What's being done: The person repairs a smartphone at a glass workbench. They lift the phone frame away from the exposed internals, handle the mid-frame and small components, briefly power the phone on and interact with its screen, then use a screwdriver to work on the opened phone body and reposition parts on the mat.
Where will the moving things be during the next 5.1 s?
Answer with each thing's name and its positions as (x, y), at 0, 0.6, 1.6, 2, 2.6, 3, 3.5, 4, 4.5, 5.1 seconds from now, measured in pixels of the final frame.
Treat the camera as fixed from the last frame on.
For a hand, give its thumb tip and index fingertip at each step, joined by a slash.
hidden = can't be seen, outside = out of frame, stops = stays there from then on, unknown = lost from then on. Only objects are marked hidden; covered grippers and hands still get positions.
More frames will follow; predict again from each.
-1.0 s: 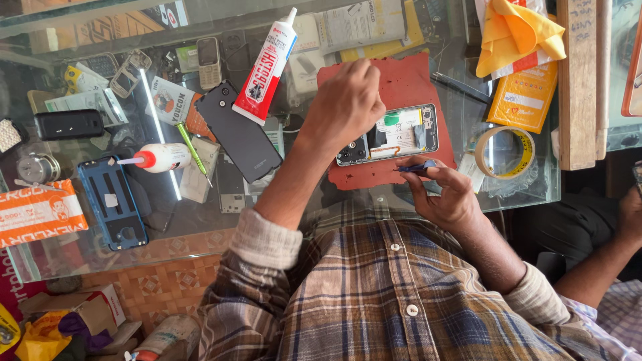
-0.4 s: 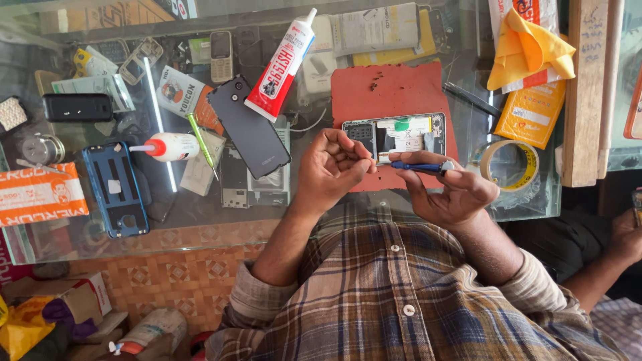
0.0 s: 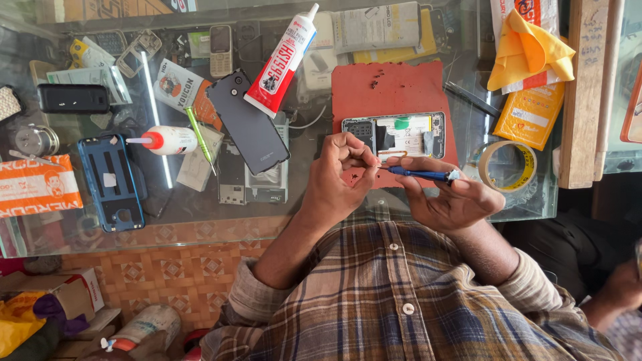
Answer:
blue precision screwdriver: (421, 174) (385, 160) (363, 161) (366, 159) (367, 158) (367, 158) (354, 158) (355, 160) (356, 158) (387, 143)
left hand: (376, 166)/(359, 146) (362, 162)/(342, 139) (348, 169)/(335, 149) (337, 167)/(327, 146) (336, 165)/(326, 146) (335, 165)/(326, 147) (354, 169)/(334, 116) (351, 169)/(330, 119) (349, 170)/(332, 118) (346, 171)/(335, 117)
right hand: (404, 179)/(453, 183) (374, 167)/(402, 161) (364, 169)/(369, 158) (362, 170)/(374, 158) (362, 168)/(374, 157) (363, 168)/(373, 159) (349, 173)/(367, 158) (340, 174)/(354, 144) (348, 171)/(357, 140) (346, 175)/(361, 160)

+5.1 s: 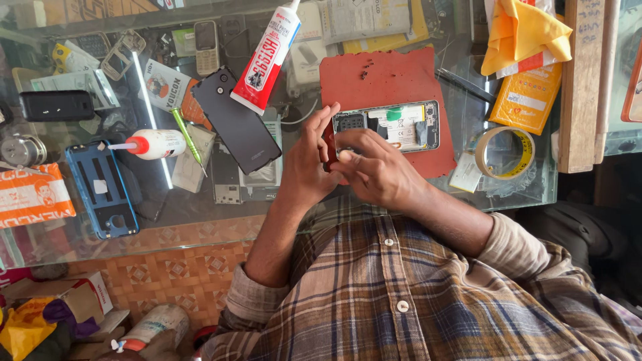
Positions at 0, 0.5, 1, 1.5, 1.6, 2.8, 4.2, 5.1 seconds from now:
blue precision screwdriver: (379, 135) (406, 121) (470, 113) (439, 127) (438, 125) (447, 131) (422, 93) (413, 86)
opened smartphone with exposed internals: (387, 127) (372, 129) (373, 130) (373, 130) (373, 130) (373, 130) (360, 130) (365, 130)
left hand: (340, 166)/(326, 111) (342, 164)/(318, 104) (389, 75)/(388, 77) (395, 79)/(393, 74) (403, 92)/(398, 85) (402, 134)/(384, 115) (405, 163)/(385, 94) (360, 79)/(353, 82)
right hand: (338, 170)/(351, 155) (394, 129)/(424, 109) (453, 120)/(506, 99) (426, 133)/(462, 101) (425, 132)/(462, 100) (432, 137)/(485, 132) (402, 91)/(435, 76) (407, 98)/(428, 74)

